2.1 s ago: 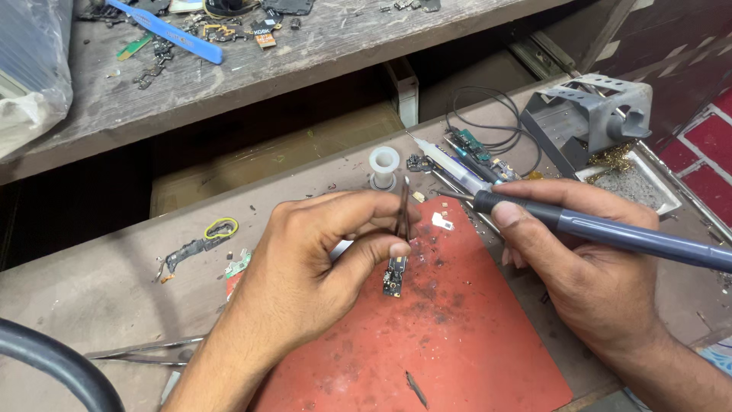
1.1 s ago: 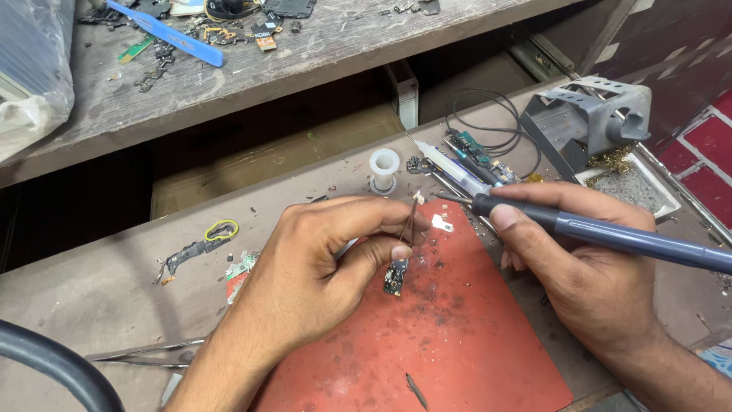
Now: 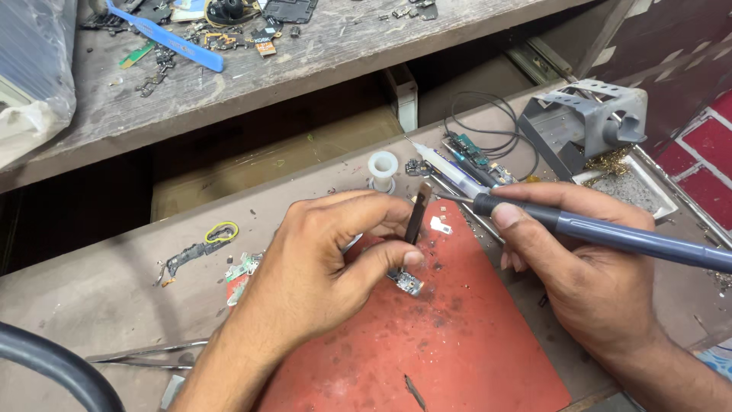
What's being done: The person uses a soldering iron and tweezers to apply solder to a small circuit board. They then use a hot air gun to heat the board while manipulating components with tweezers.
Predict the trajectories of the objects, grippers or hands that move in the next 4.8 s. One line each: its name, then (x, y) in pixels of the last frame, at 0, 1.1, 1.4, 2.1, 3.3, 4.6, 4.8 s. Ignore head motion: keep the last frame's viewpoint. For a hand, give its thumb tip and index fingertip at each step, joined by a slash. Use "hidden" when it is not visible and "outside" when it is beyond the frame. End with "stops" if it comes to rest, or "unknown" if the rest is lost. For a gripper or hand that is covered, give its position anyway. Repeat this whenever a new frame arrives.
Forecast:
blue soldering iron: (606, 232) (602, 235) (601, 235) (600, 234) (550, 151) (502, 161) (551, 76)
straight metal tweezers: (415, 222) (377, 187) (365, 185) hidden (434, 263) stops
small narrow circuit board: (403, 279) (396, 238) (398, 229) stops
left hand: (412, 250)/(411, 220) (387, 205)/(376, 186) (375, 201)/(365, 197) (385, 239)/(413, 209) (97, 54)/(61, 29) outside outside
right hand: (504, 215)/(496, 197) (502, 218)/(492, 199) (500, 220)/(490, 201) (502, 215)/(494, 194) (492, 144)/(471, 129) (441, 159)/(421, 140) (556, 96)/(533, 82)

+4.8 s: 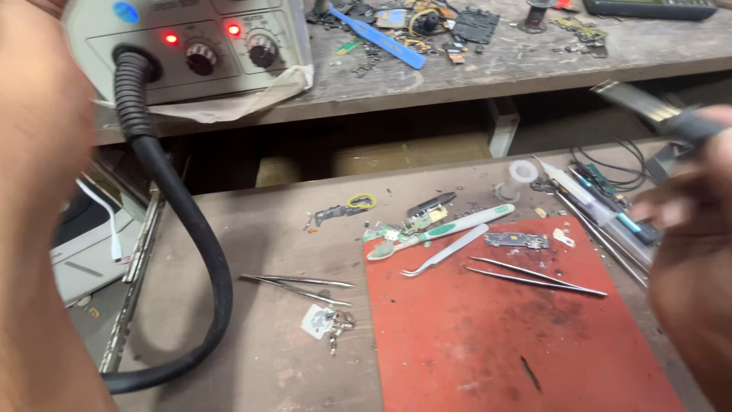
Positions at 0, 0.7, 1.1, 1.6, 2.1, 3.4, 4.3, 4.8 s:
blue soldering iron: (703, 132) outside (680, 245) (727, 229) (721, 232) (701, 294) (684, 284) (681, 287)
black hot air gun with hose: hidden (551, 161) (580, 178) (566, 128) (573, 137) (477, 134) (475, 142) (474, 143)
left hand: (53, 59)/(55, 47) (489, 179)/(524, 129) (531, 183)/(555, 157) (561, 235)/(531, 121) (573, 197)/(507, 37) (503, 178)/(393, 72) (503, 190)/(392, 87) (501, 191)/(390, 89)
right hand: (708, 150)/(681, 134) (687, 170)/(697, 120) (560, 229)/(568, 161) (558, 197)/(586, 125) (562, 195)/(572, 125) (585, 270)/(578, 250) (583, 272)/(573, 259) (578, 275)/(570, 263)

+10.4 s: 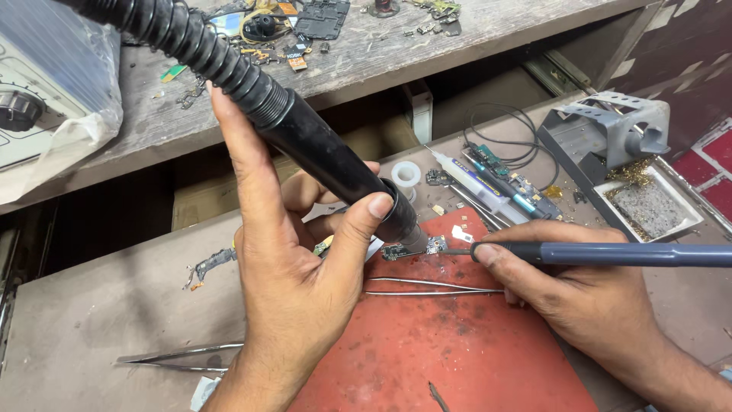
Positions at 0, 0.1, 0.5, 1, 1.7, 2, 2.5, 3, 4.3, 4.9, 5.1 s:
blue soldering iron: (583, 253) (584, 253) (584, 254) (592, 264) (579, 253) (579, 254) (576, 271) (577, 268) (579, 249) stops
left hand: (375, 194)/(213, 98) (375, 195)/(213, 99) (375, 194)/(212, 101) (373, 193)/(211, 100) (374, 196)/(210, 101) (372, 195)/(211, 100) (374, 197)/(210, 102) (372, 195)/(210, 99) (372, 196)/(211, 100) (375, 194)/(205, 103) (375, 194)/(200, 105)
right hand: (493, 257)/(485, 246) (493, 255)/(485, 245) (494, 257)/(486, 246) (495, 262)/(489, 237) (489, 263)/(481, 238) (490, 266)/(483, 240) (486, 273)/(485, 243) (489, 270)/(485, 243) (495, 265)/(489, 244) stops

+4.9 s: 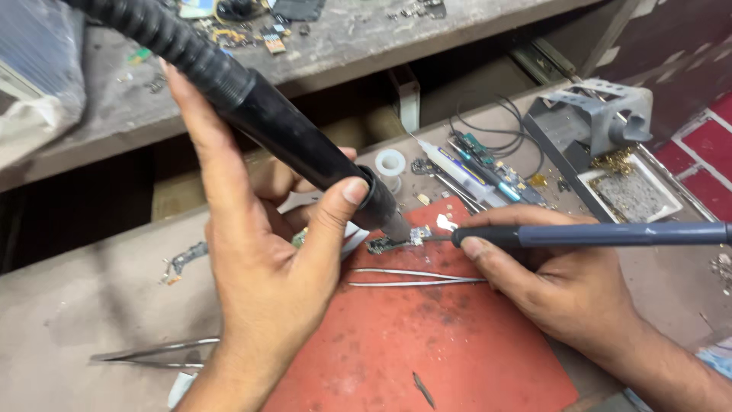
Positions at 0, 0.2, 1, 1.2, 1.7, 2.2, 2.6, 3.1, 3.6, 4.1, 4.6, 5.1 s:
left hand: (353, 179)/(165, 79) (352, 178)/(160, 82) (353, 177)/(161, 82) (355, 181)/(162, 87) (350, 181)/(163, 94) (349, 177)/(158, 81) stops

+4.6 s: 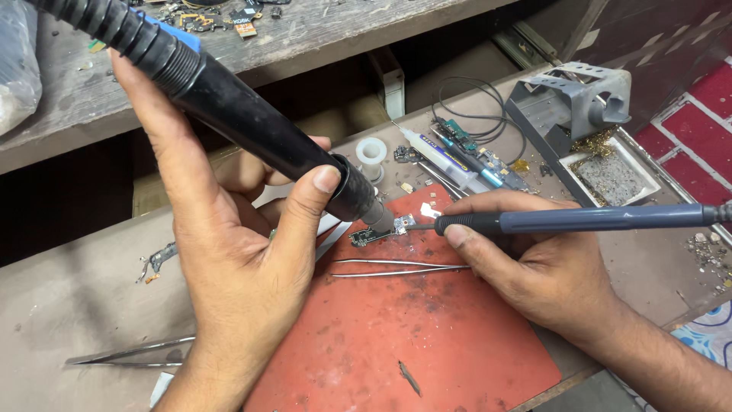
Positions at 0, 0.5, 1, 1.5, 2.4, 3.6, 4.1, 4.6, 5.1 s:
blue soldering iron: (548, 220) (548, 219) (548, 221) (555, 217) (555, 216) (555, 218) (555, 218) (558, 218) (571, 219)
black hot air gun with hose: (255, 125) (258, 125) (257, 125) (257, 123) (271, 122) (268, 120) stops
left hand: (323, 167)/(112, 68) (326, 171)/(115, 71) (324, 166)/(110, 65) (325, 168)/(111, 70) (336, 165)/(126, 65) (335, 167)/(130, 70) (334, 169)/(128, 72) (332, 170)/(131, 78) (329, 164)/(113, 67)
right hand: (456, 235)/(452, 217) (458, 235)/(451, 218) (459, 236)/(451, 219) (466, 232)/(458, 212) (467, 232)/(460, 214) (465, 234)/(458, 217) (464, 233)/(457, 217) (467, 231)/(459, 215) (476, 220)/(468, 205)

